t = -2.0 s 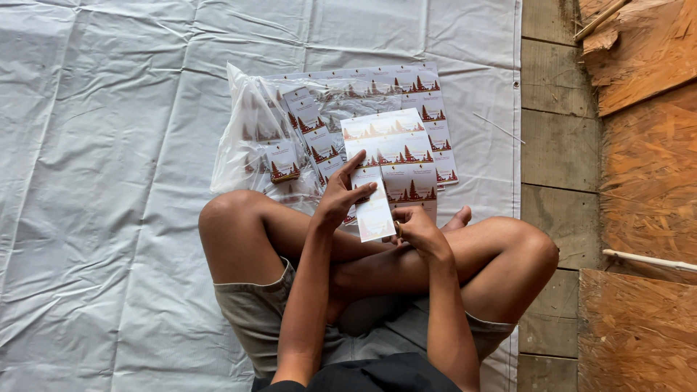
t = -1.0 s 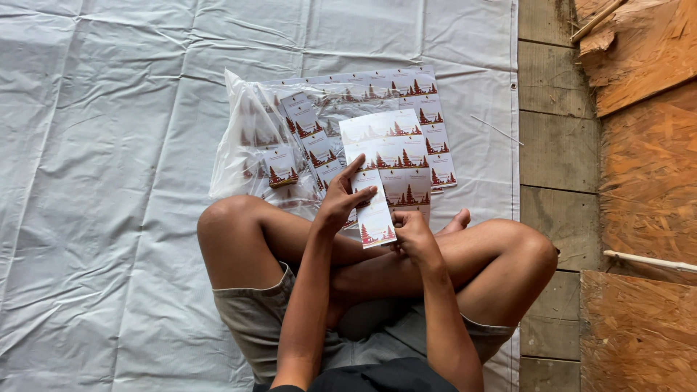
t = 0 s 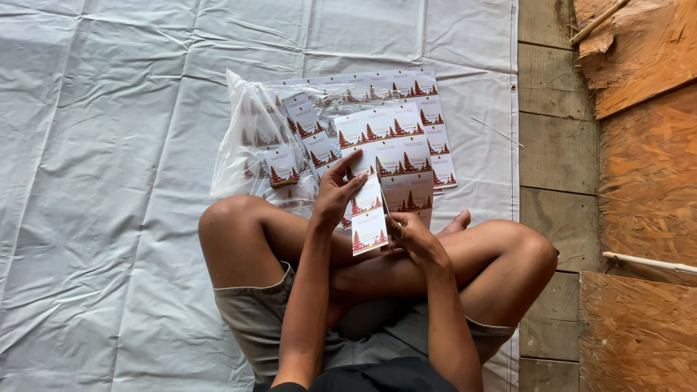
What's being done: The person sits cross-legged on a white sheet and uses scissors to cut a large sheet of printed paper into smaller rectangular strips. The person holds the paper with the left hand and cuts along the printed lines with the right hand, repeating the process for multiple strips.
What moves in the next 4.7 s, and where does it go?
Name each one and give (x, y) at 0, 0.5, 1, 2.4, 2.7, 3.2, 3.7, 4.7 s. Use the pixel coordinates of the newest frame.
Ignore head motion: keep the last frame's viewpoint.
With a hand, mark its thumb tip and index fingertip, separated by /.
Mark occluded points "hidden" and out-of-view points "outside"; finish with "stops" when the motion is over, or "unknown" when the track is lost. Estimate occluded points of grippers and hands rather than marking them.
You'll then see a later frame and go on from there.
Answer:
right hand: (372, 220)/(378, 231) (382, 214)/(381, 232) (379, 223)/(373, 239) (372, 229)/(368, 225) (372, 229)/(365, 222) (371, 226)/(368, 225) (372, 222)/(377, 230) (376, 227)/(387, 237)

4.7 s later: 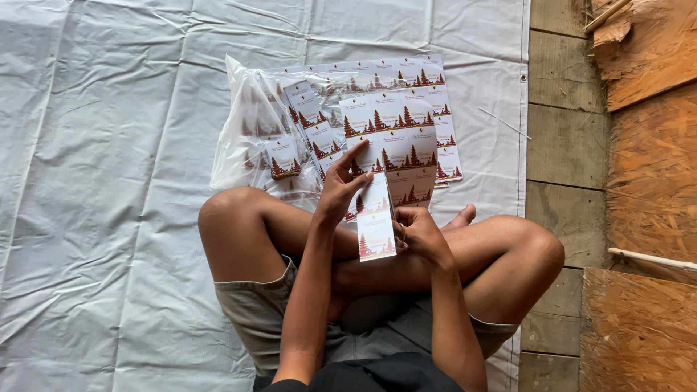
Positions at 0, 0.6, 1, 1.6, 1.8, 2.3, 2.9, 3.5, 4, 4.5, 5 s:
printed sheet of cards: (397, 150) (398, 150) (398, 150) (397, 150) (395, 150) (407, 156) (414, 160) stops
left hand: (373, 176)/(363, 138) (374, 176)/(364, 137) (375, 176)/(364, 137) (375, 177)/(364, 139) (372, 176)/(363, 139) (375, 184)/(367, 146) (380, 192)/(373, 150) stops
right hand: (380, 221)/(390, 232) (381, 221)/(391, 229) (382, 223)/(392, 232) (383, 220)/(395, 228) (381, 221)/(392, 227) (379, 209)/(390, 223) (371, 208)/(381, 217) (373, 206)/(386, 217) (381, 208)/(392, 219) stops

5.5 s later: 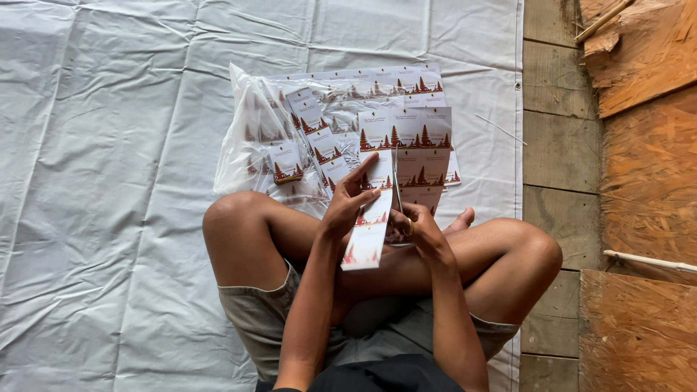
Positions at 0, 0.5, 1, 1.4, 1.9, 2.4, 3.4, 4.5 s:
printed sheet of cards: (414, 160) (407, 157) (419, 164) (425, 165) (425, 168) (412, 171) stops
left hand: (381, 195)/(373, 152) (370, 188)/(363, 149) (380, 196)/(375, 153) (384, 199)/(378, 158) (381, 187)/(376, 151) (373, 176)/(369, 150) (376, 180)/(374, 153) (378, 180)/(375, 153)
right hand: (385, 206)/(390, 222) (379, 217)/(384, 229) (381, 212)/(389, 222) (381, 208)/(394, 218) (381, 209)/(391, 218) (375, 220)/(376, 213) (375, 217)/(377, 217) (381, 223)/(388, 222)

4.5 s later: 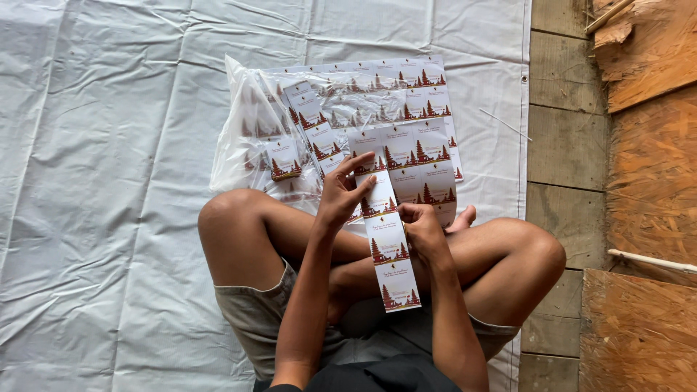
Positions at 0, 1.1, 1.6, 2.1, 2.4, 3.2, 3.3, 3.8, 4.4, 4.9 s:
metal scissors with gold handles: (400, 212) (395, 216) (398, 221) (392, 192) (389, 198) (390, 200) (390, 200) (390, 202) (410, 175) (423, 174)
printed sheet of cards: (415, 172) (412, 176) (409, 178) (410, 155) (407, 155) (408, 157) (409, 156) (409, 157) (406, 162) (406, 162)
narrow printed paper strip: hidden hidden hidden hidden hidden hidden hidden hidden (365, 203) (373, 190)
left hand: (377, 178)/(374, 151) (371, 167)/(366, 145) (369, 173)/(360, 144) (366, 157)/(354, 120) (367, 161)/(352, 121) (369, 165)/(353, 124) (369, 165)/(353, 124) (369, 166)/(354, 127) (362, 158)/(344, 116) (382, 178)/(380, 154)
right hand: (380, 222)/(387, 222) (387, 228)/(389, 229) (375, 222)/(384, 226) (381, 204)/(390, 207) (373, 205)/(391, 208) (376, 208)/(386, 210) (372, 209)/(383, 209) (371, 206)/(381, 208) (388, 199)/(386, 194) (382, 199)/(392, 189)

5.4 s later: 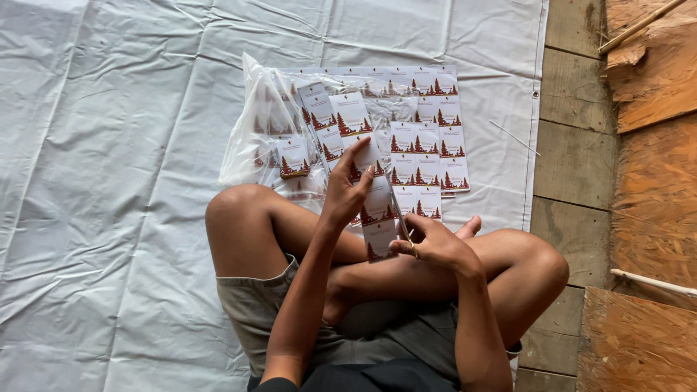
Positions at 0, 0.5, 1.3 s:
metal scissors with gold handles: (403, 226) (404, 208) (412, 210)
narrow printed paper strip: (366, 177) (372, 180) (383, 182)
left hand: (373, 168)/(368, 135) (377, 172)/(372, 133) (391, 181)/(381, 138)

